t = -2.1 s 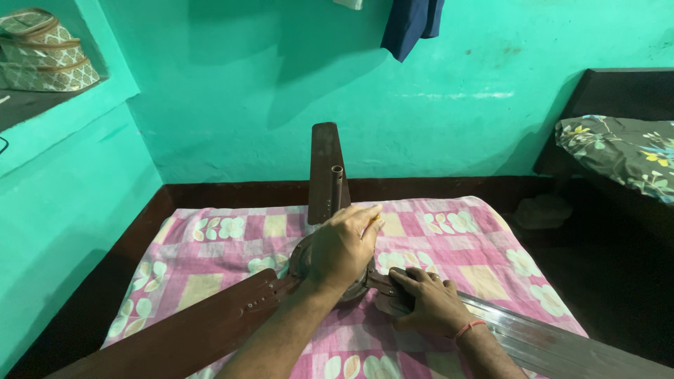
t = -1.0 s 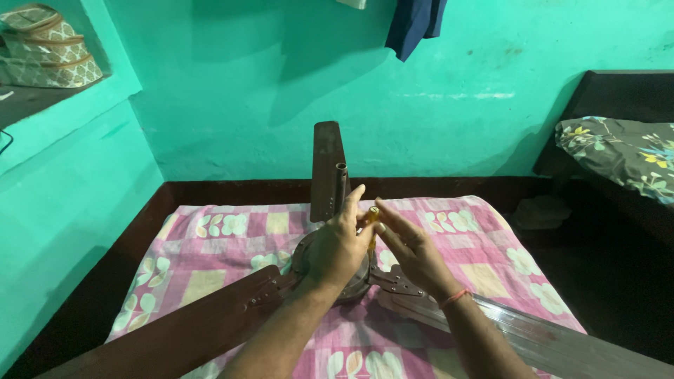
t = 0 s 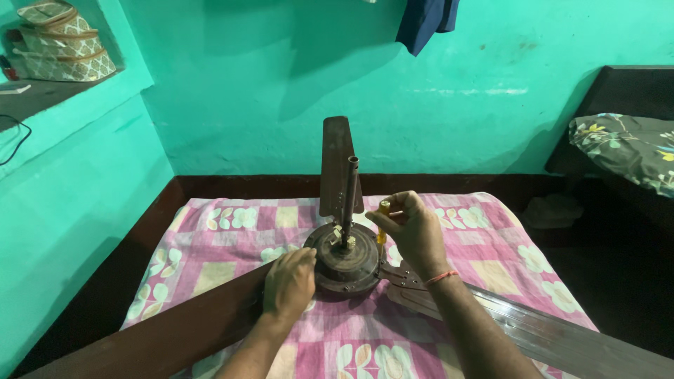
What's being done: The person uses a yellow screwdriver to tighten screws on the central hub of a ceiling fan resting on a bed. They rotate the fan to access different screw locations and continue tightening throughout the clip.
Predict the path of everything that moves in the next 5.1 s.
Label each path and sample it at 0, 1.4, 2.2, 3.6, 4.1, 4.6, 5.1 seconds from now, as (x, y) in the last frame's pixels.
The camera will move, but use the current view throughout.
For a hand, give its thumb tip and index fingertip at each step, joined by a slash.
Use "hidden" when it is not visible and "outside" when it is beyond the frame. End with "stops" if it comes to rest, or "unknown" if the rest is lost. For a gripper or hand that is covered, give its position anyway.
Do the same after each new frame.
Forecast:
yellow screwdriver: (381, 236) (396, 228) (396, 228) (397, 229) (397, 228) (395, 228) (390, 228)
right hand: (373, 215)/(386, 206) (400, 206)/(403, 184) (407, 206)/(413, 175) (407, 208)/(409, 178) (406, 207)/(408, 178) (404, 210)/(403, 174) (389, 207)/(389, 188)

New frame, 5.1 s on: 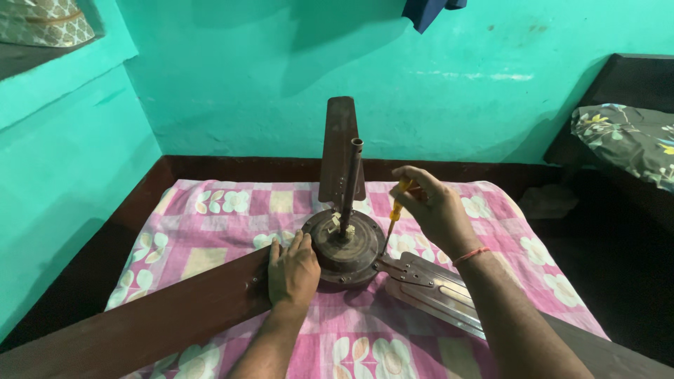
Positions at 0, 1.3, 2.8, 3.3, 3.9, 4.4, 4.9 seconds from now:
right hand: (395, 193)/(396, 173) (412, 188)/(409, 156) (401, 194)/(416, 163) (402, 198)/(410, 170) (404, 193)/(425, 170) (401, 198)/(417, 167) (401, 202)/(412, 170)

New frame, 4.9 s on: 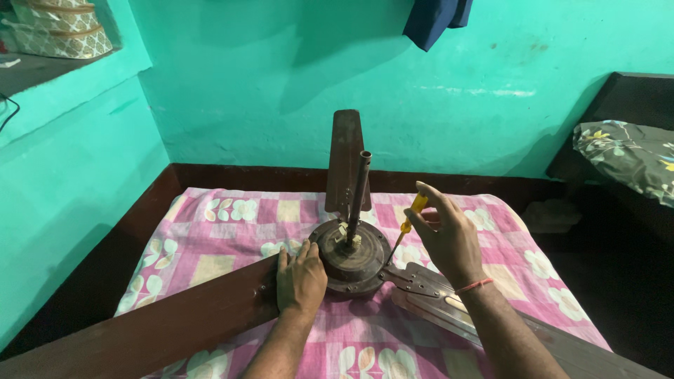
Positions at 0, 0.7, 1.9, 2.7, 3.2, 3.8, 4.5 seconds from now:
yellow screwdriver: (406, 226) (410, 226) (404, 226) (403, 236) (401, 238) (404, 236) (396, 235)
right hand: (409, 215)/(420, 184) (416, 210)/(426, 182) (409, 200)/(412, 181) (411, 218)/(417, 197) (411, 221)/(415, 192) (405, 210)/(420, 195) (397, 217)/(403, 184)

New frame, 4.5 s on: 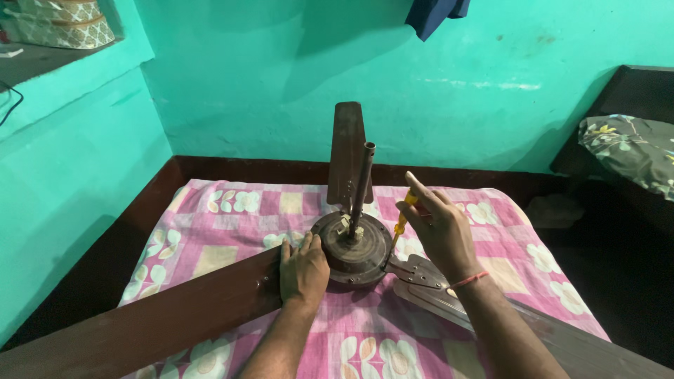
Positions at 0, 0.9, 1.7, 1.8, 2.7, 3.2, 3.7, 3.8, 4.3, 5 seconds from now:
yellow screwdriver: (400, 227) (401, 200) (394, 194) (394, 196) (390, 193) (393, 192) (394, 191) stops
right hand: (401, 209)/(408, 176) (409, 187)/(420, 159) (401, 184)/(404, 159) (401, 185)/(404, 161) (398, 170)/(395, 155) (393, 165)/(403, 155) (394, 169)/(400, 150) (394, 170)/(401, 149) (404, 165)/(413, 145) (400, 167)/(408, 146)

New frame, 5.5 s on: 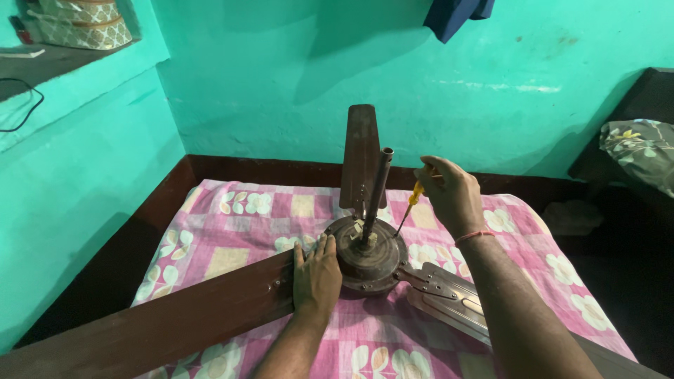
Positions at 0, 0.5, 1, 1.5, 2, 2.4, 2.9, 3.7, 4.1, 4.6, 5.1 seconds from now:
yellow screwdriver: (414, 198) (419, 196) (417, 198) (416, 202) (423, 205) (465, 211) (498, 293) (505, 320) (509, 336) (463, 278) (421, 224)
left hand: (330, 253)/(328, 234) (328, 252)/(329, 233) (330, 253)/(328, 234) (329, 254)/(329, 235) (329, 255)/(329, 234) (327, 256)/(327, 237) (341, 263)/(337, 248) (342, 267)/(338, 251) (340, 268)/(338, 252) (334, 267)/(337, 252) (336, 250)/(336, 232)
right hand: (418, 173)/(424, 159) (424, 171)/(435, 146) (422, 172)/(428, 157) (427, 172)/(427, 147) (420, 185)/(443, 183) (451, 206)/(449, 193) (437, 273)/(443, 278) (432, 320)/(432, 321) (418, 332)/(430, 322) (428, 263)/(425, 256) (426, 204)/(437, 186)

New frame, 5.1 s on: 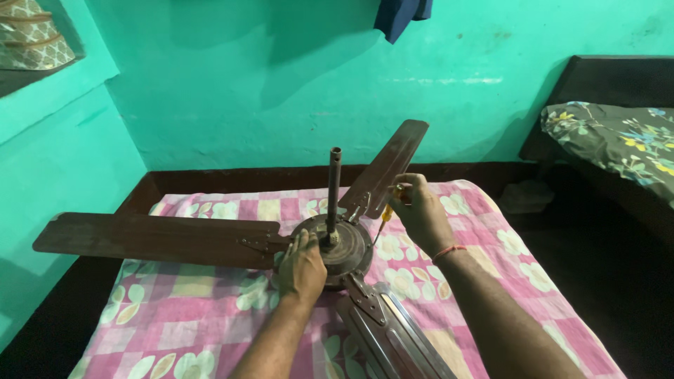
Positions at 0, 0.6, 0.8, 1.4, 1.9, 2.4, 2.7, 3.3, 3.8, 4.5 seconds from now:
yellow screwdriver: (386, 215) (370, 192) (368, 192) (371, 189) (369, 188) (368, 188) (371, 188) stops
right hand: (389, 196)/(398, 178) (373, 174)/(380, 156) (371, 173)/(379, 155) (372, 170)/(382, 148) (368, 168)/(374, 147) (367, 166)/(375, 147) (371, 165)/(379, 147) (376, 165)/(386, 148) (382, 160)/(386, 144) (381, 159)/(385, 147)

